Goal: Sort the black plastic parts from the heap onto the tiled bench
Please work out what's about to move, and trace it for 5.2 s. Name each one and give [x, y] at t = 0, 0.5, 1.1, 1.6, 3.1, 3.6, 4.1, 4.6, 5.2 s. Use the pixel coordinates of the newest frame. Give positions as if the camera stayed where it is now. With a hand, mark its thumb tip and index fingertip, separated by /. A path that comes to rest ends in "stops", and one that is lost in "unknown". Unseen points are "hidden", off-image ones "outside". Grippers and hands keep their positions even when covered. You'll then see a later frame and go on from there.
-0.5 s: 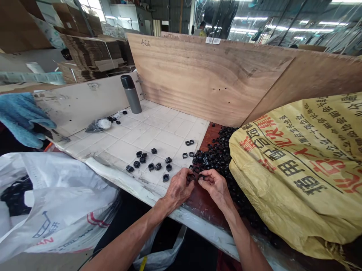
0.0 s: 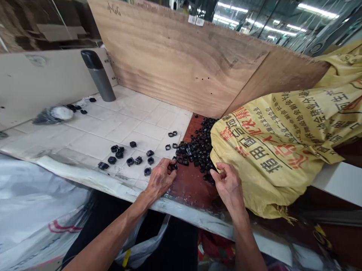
left hand: [173, 170]/[175, 164] [176, 172]/[179, 167] [176, 176]/[182, 171] [172, 172]/[178, 163] [178, 171]/[178, 164] [176, 174]/[174, 168] stops
right hand: [213, 171]/[215, 166] [208, 185]/[211, 178] [203, 184]/[200, 183] [184, 173]/[183, 174] [181, 168]/[179, 169] [178, 171]/[177, 170] [177, 172]/[179, 176] [178, 170]/[177, 169] [176, 170]/[176, 169]

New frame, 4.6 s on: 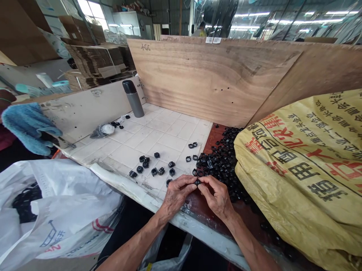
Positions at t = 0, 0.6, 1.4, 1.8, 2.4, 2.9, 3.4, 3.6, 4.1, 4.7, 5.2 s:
black plastic ring part: [197, 182] [197, 184] [177, 184] [167, 184] stops
black plastic ring part: hidden hidden hidden [197, 175] [193, 182] [198, 184] stops
left hand: [197, 186]/[197, 179] [196, 185]/[195, 179] [174, 182]/[177, 180] [195, 183]/[200, 173] [195, 187]/[196, 178] [200, 190]/[198, 182] stops
right hand: [201, 184]/[199, 183] [198, 184]/[198, 182] [218, 178]/[217, 178] [208, 188]/[203, 183] [205, 183]/[202, 179] [203, 185]/[200, 183] stops

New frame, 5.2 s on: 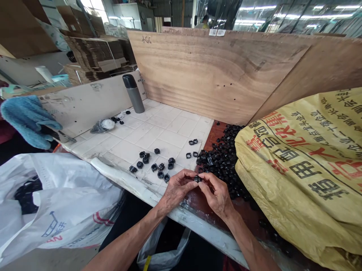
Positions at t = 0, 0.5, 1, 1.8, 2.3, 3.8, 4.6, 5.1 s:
black plastic ring part: [197, 179] [196, 178] [196, 180] [168, 180] stops
black plastic ring part: hidden hidden hidden [198, 175] [192, 180] [196, 180] stops
right hand: [201, 181]/[199, 178] [201, 181]/[200, 183] [197, 181]/[198, 181] [211, 177]/[210, 171] [208, 183]/[207, 182] [200, 183]/[198, 178] [201, 182]/[200, 187] [200, 183]/[198, 180]

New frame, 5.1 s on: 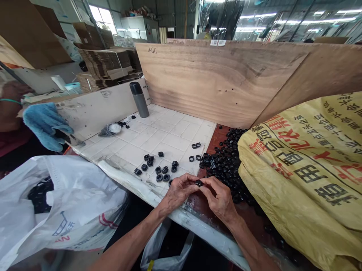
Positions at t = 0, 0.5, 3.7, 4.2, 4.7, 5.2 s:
left hand: [200, 186]/[199, 181] [189, 188]/[196, 184] unknown
right hand: [203, 186]/[201, 183] [209, 181]/[211, 187] unknown

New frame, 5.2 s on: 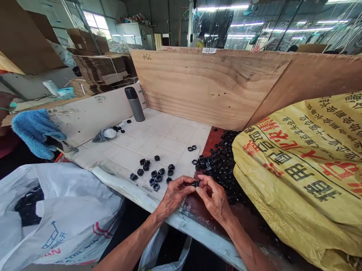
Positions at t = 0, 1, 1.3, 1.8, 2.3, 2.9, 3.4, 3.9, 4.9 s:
black plastic ring part: [195, 184] [171, 175] stops
left hand: [196, 188]/[195, 182] [197, 182]/[200, 177] [195, 179]/[197, 179] [197, 184]/[199, 179] [202, 186]/[201, 180] stops
right hand: [199, 187]/[198, 185] [220, 186]/[216, 184] [216, 188]/[212, 185] [209, 184]/[206, 179] [206, 186]/[202, 181] [204, 184]/[206, 177] [204, 186]/[201, 185] [204, 184]/[204, 182] [203, 185]/[205, 192]

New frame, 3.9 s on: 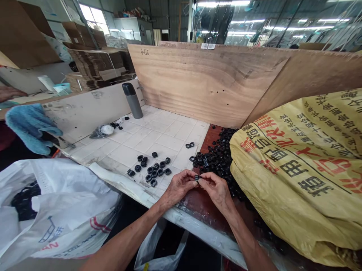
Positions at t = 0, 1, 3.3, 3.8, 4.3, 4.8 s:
black plastic ring part: [197, 178] [196, 178] hidden [195, 181] [161, 154] [163, 154]
left hand: [199, 183]/[198, 177] [198, 181]/[197, 176] [196, 185]/[196, 178] [194, 185]/[198, 179] [166, 166]/[170, 166] [199, 157]/[199, 156]
right hand: [200, 179]/[200, 178] [198, 180]/[201, 187] unknown

